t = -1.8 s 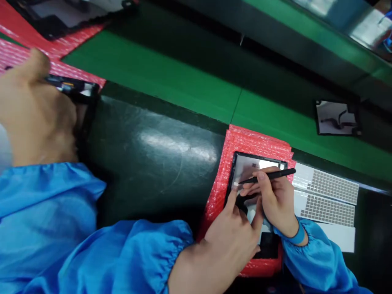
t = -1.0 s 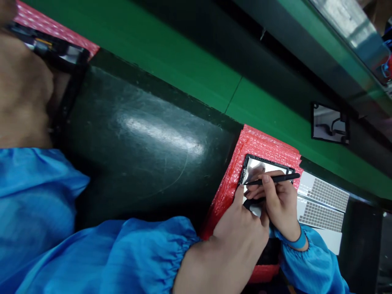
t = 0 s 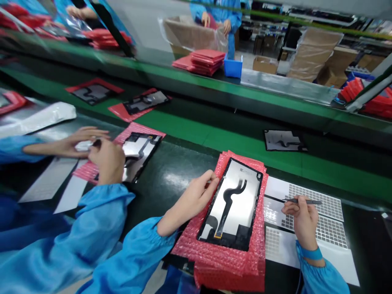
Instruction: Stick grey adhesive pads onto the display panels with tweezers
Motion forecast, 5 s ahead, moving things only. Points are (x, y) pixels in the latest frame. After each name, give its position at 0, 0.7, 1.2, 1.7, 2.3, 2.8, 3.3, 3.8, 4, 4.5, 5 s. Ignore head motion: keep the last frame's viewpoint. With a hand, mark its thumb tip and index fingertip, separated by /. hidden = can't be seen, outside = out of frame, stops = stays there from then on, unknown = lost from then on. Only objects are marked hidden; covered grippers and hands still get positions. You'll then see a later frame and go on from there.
black tweezers: (303, 201) (296, 205) (292, 205) (300, 205) (306, 199) (303, 196) (302, 196) (310, 195) (304, 197) (276, 191) (276, 193)
display panel with flex cable: (232, 203) (236, 124) (223, 127) stops
display panel with flex cable: (285, 140) (285, 140) (275, 139) (282, 129) (241, 212) (237, 204) stops
red bubble-wrap sleeve: (227, 208) (237, 128) (224, 131) stops
small grey adhesive pad: hidden hidden hidden hidden hidden hidden hidden (289, 197) (281, 202) (258, 198) (257, 200)
left hand: (219, 178)/(214, 187) (227, 115)/(222, 112) (256, 129)/(253, 127) (252, 101)/(251, 97) (267, 178)/(266, 176) (278, 222)/(282, 204) (276, 220)/(282, 204) (281, 225)/(285, 207) (272, 250)/(268, 231) (256, 226)/(258, 206) (257, 224)/(259, 208)
right hand: (300, 196)/(295, 198) (296, 201)/(285, 204) (291, 200)/(282, 203) (299, 200)/(290, 201) (302, 196)/(298, 196) (297, 193)/(294, 194) (296, 194)/(293, 195) (306, 190)/(302, 194) (298, 193)/(295, 197) (272, 188)/(269, 193) (271, 190)/(268, 194)

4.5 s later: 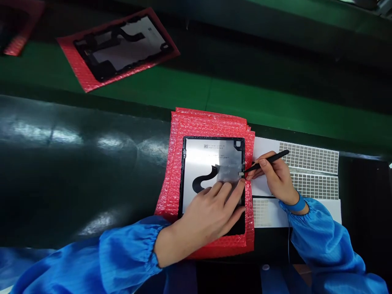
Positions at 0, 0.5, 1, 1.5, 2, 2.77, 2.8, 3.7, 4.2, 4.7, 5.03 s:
black tweezers: (266, 161) (266, 162) (266, 161) (310, 207) (293, 221) (304, 214) (302, 213) (296, 213) (214, 157) (206, 152) (206, 152)
small grey adhesive pad: hidden hidden hidden hidden hidden (274, 219) (272, 219) (275, 223) (182, 174) (193, 171) (194, 172)
left hand: (241, 204)/(243, 181) (241, 202)/(244, 182) (242, 199)/(243, 175) (246, 198)/(246, 175) (257, 257)/(263, 225) (261, 275)/(255, 247) (259, 279)/(250, 252) (248, 259)/(260, 231) (228, 239)/(221, 181) (220, 218)/(216, 191) (214, 214)/(217, 197)
right hand: (260, 159)/(256, 163) (259, 160)/(255, 164) (259, 159)/(256, 163) (301, 205)/(297, 203) (284, 220)/(278, 230) (294, 211)/(291, 213) (293, 210)/(290, 213) (291, 210)/(290, 215) (196, 152)/(208, 161) (193, 151)/(197, 158) (193, 151)/(197, 158)

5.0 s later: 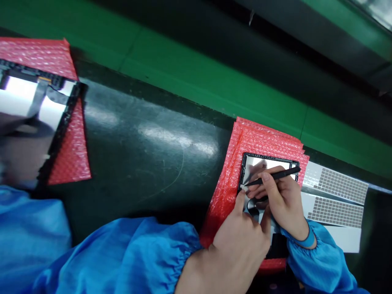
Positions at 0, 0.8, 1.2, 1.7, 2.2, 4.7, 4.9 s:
black tweezers: (273, 176) (272, 176) (281, 176) (355, 207) (340, 207) (331, 195) (333, 192)
display panel with flex cable: (267, 201) (267, 201) (267, 201) (267, 201) (262, 214) (268, 79) (268, 79)
display panel with flex cable: outside outside outside outside outside (368, 148) outside
red bubble-wrap sleeve: (260, 196) (260, 196) (260, 196) (260, 196) (259, 217) (299, 91) (299, 91)
left hand: (259, 234)/(260, 215) (255, 232)/(258, 214) (266, 250)/(259, 221) (233, 187)/(224, 194) (238, 185)/(226, 189) (352, 134)/(339, 127) (385, 124)/(368, 117)
right hand: (261, 173)/(257, 178) (260, 174)/(257, 178) (279, 171)/(270, 175) (358, 203)/(339, 198) (347, 205)/(325, 197) (334, 192)/(328, 189) (335, 190)/(331, 185)

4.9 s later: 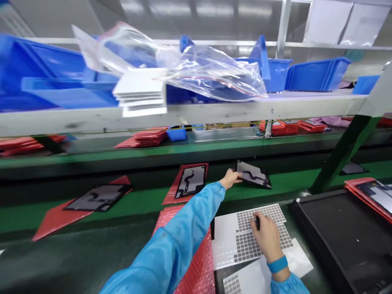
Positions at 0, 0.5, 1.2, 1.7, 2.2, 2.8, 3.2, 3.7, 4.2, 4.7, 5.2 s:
black tweezers: (257, 221) (260, 220) (246, 212) (245, 219) (244, 218) (239, 213) (217, 223) (208, 223) (209, 222) (209, 221) (223, 213)
display panel with flex cable: (253, 174) (175, 242) (172, 261) stops
small grey adhesive pad: hidden hidden hidden hidden hidden (226, 229) (202, 241) (193, 240) stops
left hand: (244, 169)/(241, 169) (173, 193)/(176, 192) (221, 257)/(225, 234) (234, 274)/(233, 241) (240, 275)/(239, 240) (231, 278)/(230, 246) (200, 285)/(202, 264) (201, 279)/(201, 250) (201, 277)/(201, 249) (200, 273)/(200, 247) (201, 275)/(199, 244)
right hand: (254, 218)/(254, 216) (254, 218)/(255, 214) (240, 212)/(242, 216) (237, 219)/(240, 223) (237, 218)/(241, 224) (232, 211)/(236, 218) (211, 221)/(214, 229) (200, 221)/(204, 230) (201, 221)/(205, 231) (201, 222)/(204, 231) (218, 212)/(220, 215)

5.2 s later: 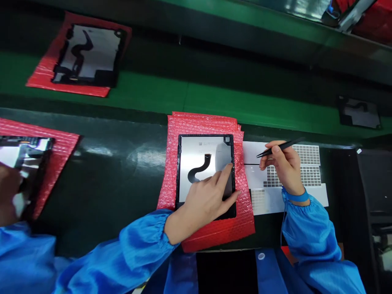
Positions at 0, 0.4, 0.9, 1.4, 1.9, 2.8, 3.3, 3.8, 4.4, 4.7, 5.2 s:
black tweezers: (277, 148) (286, 188) (283, 188) (281, 186) (292, 180) (195, 145) (197, 145) (223, 148) (249, 157) (269, 158) (269, 161)
display panel with flex cable: (206, 176) (206, 176) (206, 176) (206, 176) (206, 176) (206, 176) (206, 176) (206, 176) (212, 163) (217, 152) (210, 80)
red bubble-wrap sleeve: (205, 178) (205, 178) (205, 178) (205, 178) (205, 178) (205, 178) (205, 178) (205, 178) (210, 159) (213, 153) (214, 99)
small grey adhesive pad: hidden hidden hidden hidden (266, 185) (199, 162) (196, 162) hidden hidden hidden hidden
left hand: (235, 189)/(230, 164) (250, 203)/(246, 179) (262, 235)/(260, 201) (261, 236)/(260, 201) (257, 244)/(252, 213) (218, 205)/(225, 210) (213, 191)/(225, 193) (201, 182)/(196, 178) (179, 161)/(183, 167) (197, 142)/(185, 114) (209, 33)/(205, 35)
right hand: (273, 146)/(267, 147) (278, 188)/(276, 188) (274, 187)/(272, 186) (272, 186)/(270, 185) (283, 174)/(281, 178) (181, 143)/(192, 150) (182, 144)/(192, 150) (210, 142)/(221, 147) (244, 156)/(242, 153) (268, 154)/(260, 151) unknown

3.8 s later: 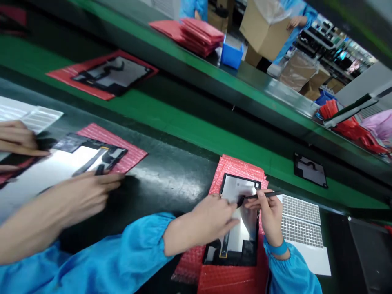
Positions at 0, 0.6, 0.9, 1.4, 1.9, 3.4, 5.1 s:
black tweezers: (262, 195) (272, 205) (285, 209) (284, 211) (284, 214) (310, 230) hidden
display panel with flex cable: (234, 220) (233, 202) (234, 191) (235, 132) (221, 121) stops
display panel with flex cable: (311, 170) (311, 170) (311, 170) (311, 170) (287, 164) (227, 213) (227, 213)
red bubble-wrap sleeve: (230, 220) (230, 197) (228, 189) (231, 143) (206, 124) stops
left hand: (237, 220)/(230, 215) (225, 197)/(221, 202) (244, 186)/(235, 162) (255, 117)/(250, 115) (267, 153)/(262, 151) outside (211, 203)/(217, 185)
right hand: (258, 190)/(257, 193) (272, 204)/(263, 199) (288, 206)/(277, 201) unknown

